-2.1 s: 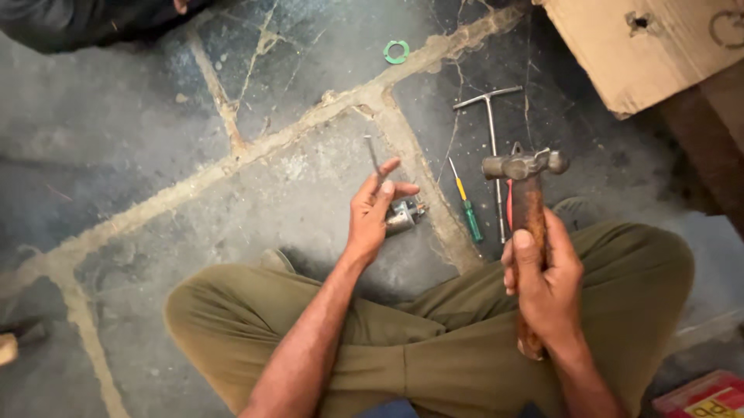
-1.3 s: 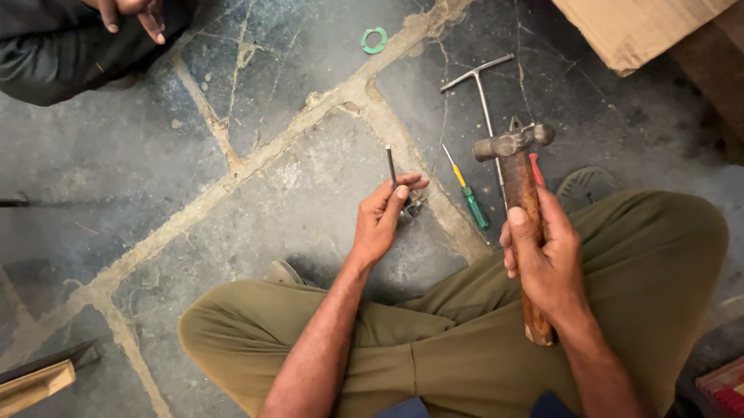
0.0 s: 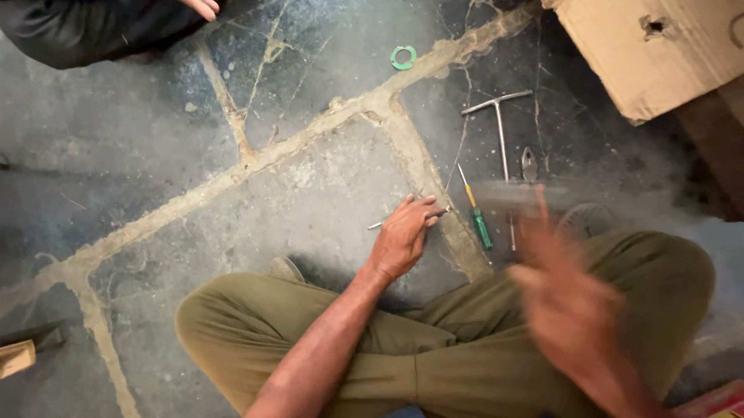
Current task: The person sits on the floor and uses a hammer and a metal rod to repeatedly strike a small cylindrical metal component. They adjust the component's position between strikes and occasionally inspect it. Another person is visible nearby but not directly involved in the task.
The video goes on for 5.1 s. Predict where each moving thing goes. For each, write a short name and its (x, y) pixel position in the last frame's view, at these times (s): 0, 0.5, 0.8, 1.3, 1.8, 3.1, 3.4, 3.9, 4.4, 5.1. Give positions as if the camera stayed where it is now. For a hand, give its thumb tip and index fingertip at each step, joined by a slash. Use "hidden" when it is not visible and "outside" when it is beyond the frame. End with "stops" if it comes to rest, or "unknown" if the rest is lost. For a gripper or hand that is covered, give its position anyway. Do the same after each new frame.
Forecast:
ball-peen hammer with wooden handle: (537, 238) (534, 237) (668, 234) (532, 212) (502, 225) (543, 234) (492, 222) (505, 212) (553, 218) (519, 231)
thin metal rod with flat tip: (430, 216) (433, 214) (432, 211) (414, 191) (393, 176) (411, 201) (415, 197) (413, 196) (389, 184) (398, 199)
left hand: (432, 221)/(438, 211) (430, 221)/(433, 213) (428, 220)/(428, 211) (417, 201)/(424, 196) (400, 187)/(406, 169) (414, 206)/(417, 195) (417, 201)/(420, 191) (410, 201)/(415, 186) (395, 188)/(405, 186) (402, 203)/(406, 196)
right hand: (511, 270)/(527, 213) (518, 274)/(513, 250) (647, 270)/(670, 212) (527, 216)/(539, 172) (501, 211)/(502, 185) (530, 248)/(563, 188) (494, 243)/(508, 186) (497, 231)/(512, 173) (542, 229)/(564, 183) (506, 247)/(535, 195)

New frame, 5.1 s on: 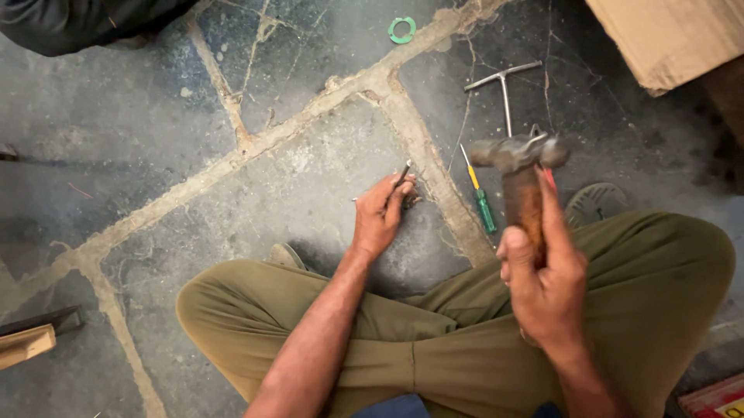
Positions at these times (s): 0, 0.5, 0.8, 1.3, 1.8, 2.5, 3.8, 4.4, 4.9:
ball-peen hammer with wooden handle: (525, 215) (609, 215) (464, 230) (502, 201) (534, 179) (478, 161) (485, 184) stops
thin metal rod with flat tip: (400, 181) (412, 184) (412, 180) (412, 183) (416, 179) (409, 154) (507, 161) (437, 191) (425, 194)
left hand: (405, 186)/(408, 179) (411, 190)/(415, 180) (410, 188)/(411, 174) (414, 190)/(416, 177) (413, 187)/(416, 175) (409, 213)/(396, 171) (420, 222)/(406, 177) (415, 233)/(408, 190) (420, 216)/(414, 191)
right hand: (510, 232)/(543, 176) (573, 240)/(609, 175) (472, 258)/(460, 226) (499, 231)/(491, 188) (519, 199)/(521, 166) (463, 166)/(474, 129) (526, 137)/(494, 150) (429, 184)/(421, 189) (418, 198)/(417, 194)

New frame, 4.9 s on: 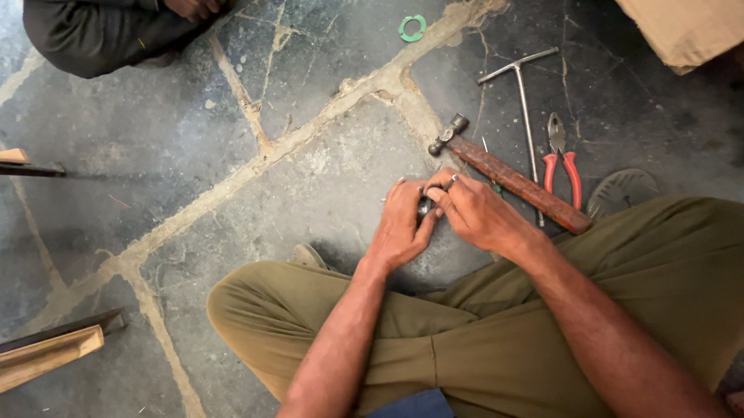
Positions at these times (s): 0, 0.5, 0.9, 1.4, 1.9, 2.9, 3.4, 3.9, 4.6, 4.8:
ball-peen hammer with wooden handle: (503, 176) (503, 176) (501, 174) (492, 149) (576, 150) (571, 218) (567, 243) (530, 219) (521, 212) (506, 217)
thin metal rod with flat tip: (443, 189) (443, 182) (441, 177) (417, 170) (426, 169) (444, 180) (448, 180) (436, 176) (445, 184) (447, 182)
small cylindrical metal component: (422, 207) (425, 196) (429, 201) (433, 202) (435, 200) stops
left hand: (439, 212)/(432, 187) (436, 201)/(433, 182) (436, 197)/(433, 189) (430, 189)/(426, 186) (432, 188)/(430, 178) (438, 191)/(440, 183) (442, 187)/(441, 182) (438, 185)/(439, 177) (439, 195)/(440, 183) (439, 195)/(440, 185)
right hand: (435, 194)/(434, 190) (435, 187)/(439, 179) (469, 191)/(480, 152) (486, 156)/(499, 126) (566, 162)/(570, 133) (553, 240)/(588, 167) (532, 243)/(566, 172) (533, 233)/(553, 171) (517, 240)/(533, 181) (513, 242)/(527, 180)

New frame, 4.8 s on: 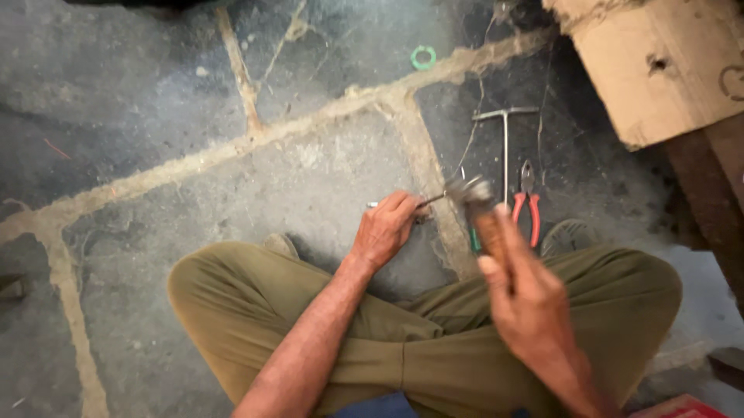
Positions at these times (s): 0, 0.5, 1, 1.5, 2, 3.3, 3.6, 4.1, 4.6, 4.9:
ball-peen hammer with wooden handle: (491, 238) (471, 249) (513, 228) (540, 233) (578, 229) (483, 207) stops
thin metal rod with flat tip: (425, 203) (424, 202) (426, 203) (422, 201) (417, 197) (421, 237) (425, 229) (423, 208) (511, 177) (504, 176)
small cylindrical metal component: (415, 214) (413, 212) (413, 211) (409, 210) (407, 209) (394, 203) (393, 209) (396, 202) (408, 215) (403, 219)
left hand: (415, 213)/(419, 204) (411, 213)/(418, 202) (412, 216)/(420, 201) (409, 210)/(416, 201) (406, 208)/(409, 203) (393, 221)/(389, 185) (410, 225)/(391, 188) (409, 204)/(396, 185) (424, 245)/(421, 201) (412, 250)/(424, 199)
right hand: (487, 263)/(508, 211) (476, 271)/(487, 226) (506, 246)/(529, 197) (527, 244)/(543, 202) (565, 255)/(577, 212) (423, 236)/(418, 224) (426, 244)/(413, 237) (428, 216)/(428, 204) (501, 191)/(508, 177) (493, 191)/(499, 180)

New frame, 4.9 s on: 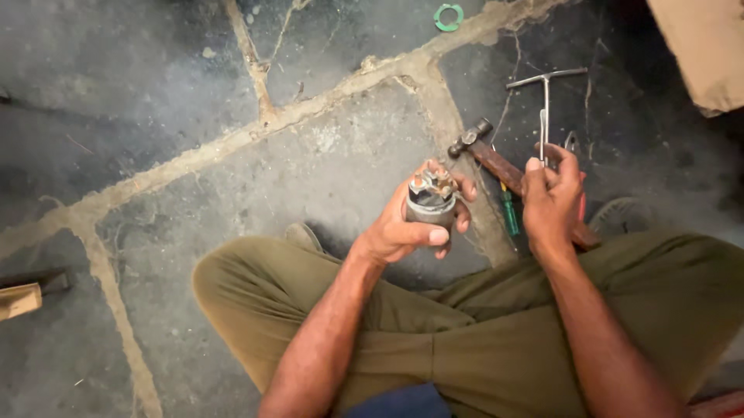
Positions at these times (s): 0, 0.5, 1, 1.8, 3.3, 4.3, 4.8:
ball-peen hammer with wooden handle: (514, 180) (514, 180) (514, 180) (512, 181) (513, 243) (504, 238) (504, 245)
thin metal rod with flat tip: (543, 145) (500, 167) (475, 191) (423, 168) (461, 183) (455, 187) (452, 190)
small cylindrical metal component: (430, 203) (432, 202) (431, 196) (432, 197) (431, 189) (426, 186) (426, 184)
left hand: (442, 237)/(453, 180) (438, 221)/(435, 181) (432, 197)/(436, 157) (436, 182)/(433, 175) (444, 198)/(453, 182) (435, 204)/(450, 185) (438, 200)/(451, 185)
right hand: (531, 163)/(538, 149) (501, 175)/(501, 157) (474, 191)/(484, 182) (485, 183)/(500, 154) (525, 266)/(531, 213) (512, 265)/(517, 215) (505, 261)/(506, 214)

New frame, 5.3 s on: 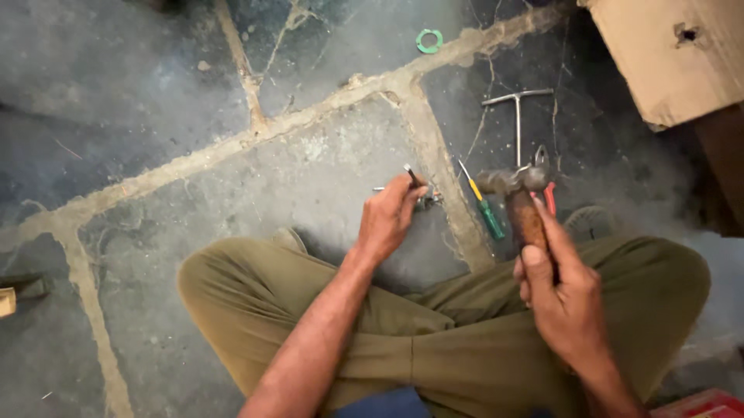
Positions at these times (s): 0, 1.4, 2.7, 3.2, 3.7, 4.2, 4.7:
ball-peen hammer with wooden handle: (531, 232) (682, 318) (511, 230) (493, 225) (534, 229) (639, 237) (620, 238)
thin metal rod with flat tip: (414, 179) (432, 187) (419, 176) (433, 184) (436, 185) (439, 187) (444, 186)
left hand: (420, 191)/(416, 185) (420, 203)/(433, 189) (426, 185)/(425, 178) (423, 195)/(433, 183) (429, 193)/(435, 185) (433, 196)/(439, 186) (436, 197)/(435, 193)
right hand: (529, 252)/(538, 207) (571, 305)/(584, 264) (509, 241)/(522, 200) (490, 244)/(503, 188) (532, 257)/(555, 203) (616, 243)/(632, 184) (584, 238)/(590, 196)

